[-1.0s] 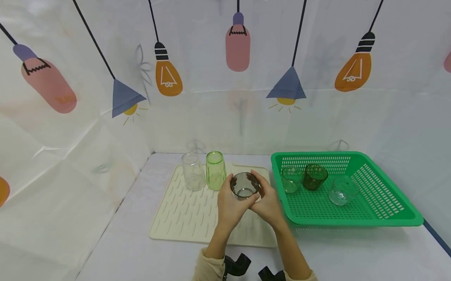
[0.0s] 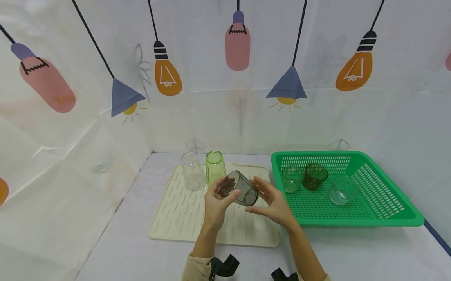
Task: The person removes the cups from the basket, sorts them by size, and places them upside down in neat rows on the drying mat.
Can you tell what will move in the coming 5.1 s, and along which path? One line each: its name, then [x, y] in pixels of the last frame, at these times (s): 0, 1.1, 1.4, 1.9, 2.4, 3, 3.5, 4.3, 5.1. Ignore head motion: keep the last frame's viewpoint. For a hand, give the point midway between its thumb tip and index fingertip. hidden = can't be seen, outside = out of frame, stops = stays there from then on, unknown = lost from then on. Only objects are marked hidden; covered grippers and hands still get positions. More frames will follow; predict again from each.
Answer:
short smoky gray glass: [242, 188] [248, 187] [250, 192] [251, 195] [246, 195] [235, 198] [222, 199] [195, 204] [186, 206]
left hand: [234, 184] [229, 191] [203, 201] [153, 220] [143, 225] stops
right hand: [252, 194] [259, 185] [262, 186] [259, 190] [253, 191] [239, 192] [226, 194] [193, 200] [181, 204]

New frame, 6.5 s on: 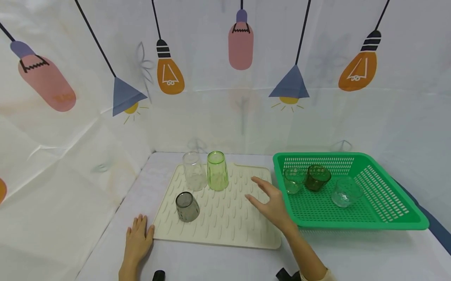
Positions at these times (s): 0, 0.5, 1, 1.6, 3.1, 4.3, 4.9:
short pale green glass: [294, 181] [294, 181] [294, 181] [293, 181] [296, 187] [303, 190] [302, 188]
left hand: [146, 225] [145, 225] [145, 225] [145, 225] [145, 225] [147, 220] [161, 213]
right hand: [251, 190] [277, 182] [288, 177] [290, 186] [297, 188] [308, 188] [307, 186]

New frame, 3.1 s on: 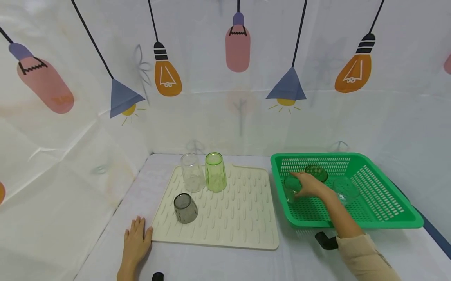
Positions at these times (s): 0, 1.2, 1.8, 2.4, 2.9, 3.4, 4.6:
short pale green glass: [293, 187] [300, 190] [299, 188] [287, 192] [270, 197] [259, 201] [243, 198]
left hand: [144, 227] [145, 222] [160, 215] [191, 209] [221, 207] [236, 204] [244, 198]
right hand: [294, 188] [305, 189] [304, 186] [291, 190] [272, 196] [260, 199] [245, 199]

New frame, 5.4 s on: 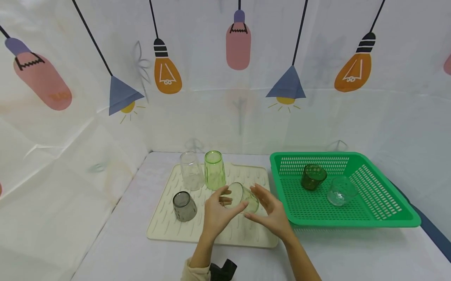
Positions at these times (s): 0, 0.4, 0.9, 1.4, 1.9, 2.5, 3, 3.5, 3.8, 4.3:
short pale green glass: [243, 198] [245, 196] [248, 194] [247, 193] [237, 194] [225, 198] [214, 205] [210, 205] stops
left hand: [238, 195] [235, 194] [227, 198] [171, 209] [147, 223] stops
right hand: [251, 202] [252, 200] [257, 193] [255, 191] [243, 192] [226, 194] [213, 200] [207, 201] stops

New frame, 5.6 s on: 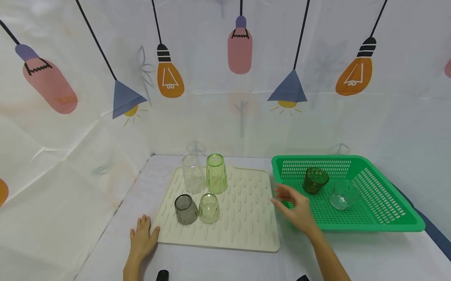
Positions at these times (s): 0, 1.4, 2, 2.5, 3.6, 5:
short amber glass: [315, 180] [315, 180] [315, 180] [316, 180] [314, 185] [300, 199]
right hand: [277, 196] [322, 178] [321, 186] [317, 178] [317, 182] [304, 197]

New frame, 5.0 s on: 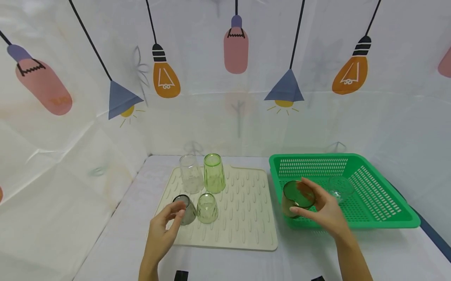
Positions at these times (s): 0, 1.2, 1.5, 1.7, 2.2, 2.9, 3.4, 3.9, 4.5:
short amber glass: [297, 198] [262, 207] [256, 207] [253, 207] [249, 207] [252, 205] [255, 203] [257, 205] [251, 205]
left hand: [183, 209] [250, 205] [255, 204] [255, 205] [252, 206] [243, 200] [244, 201] [223, 217] [167, 229]
right hand: [301, 196] [263, 205] [257, 207] [254, 208] [250, 210] [262, 209] [264, 204] [265, 204] [258, 203]

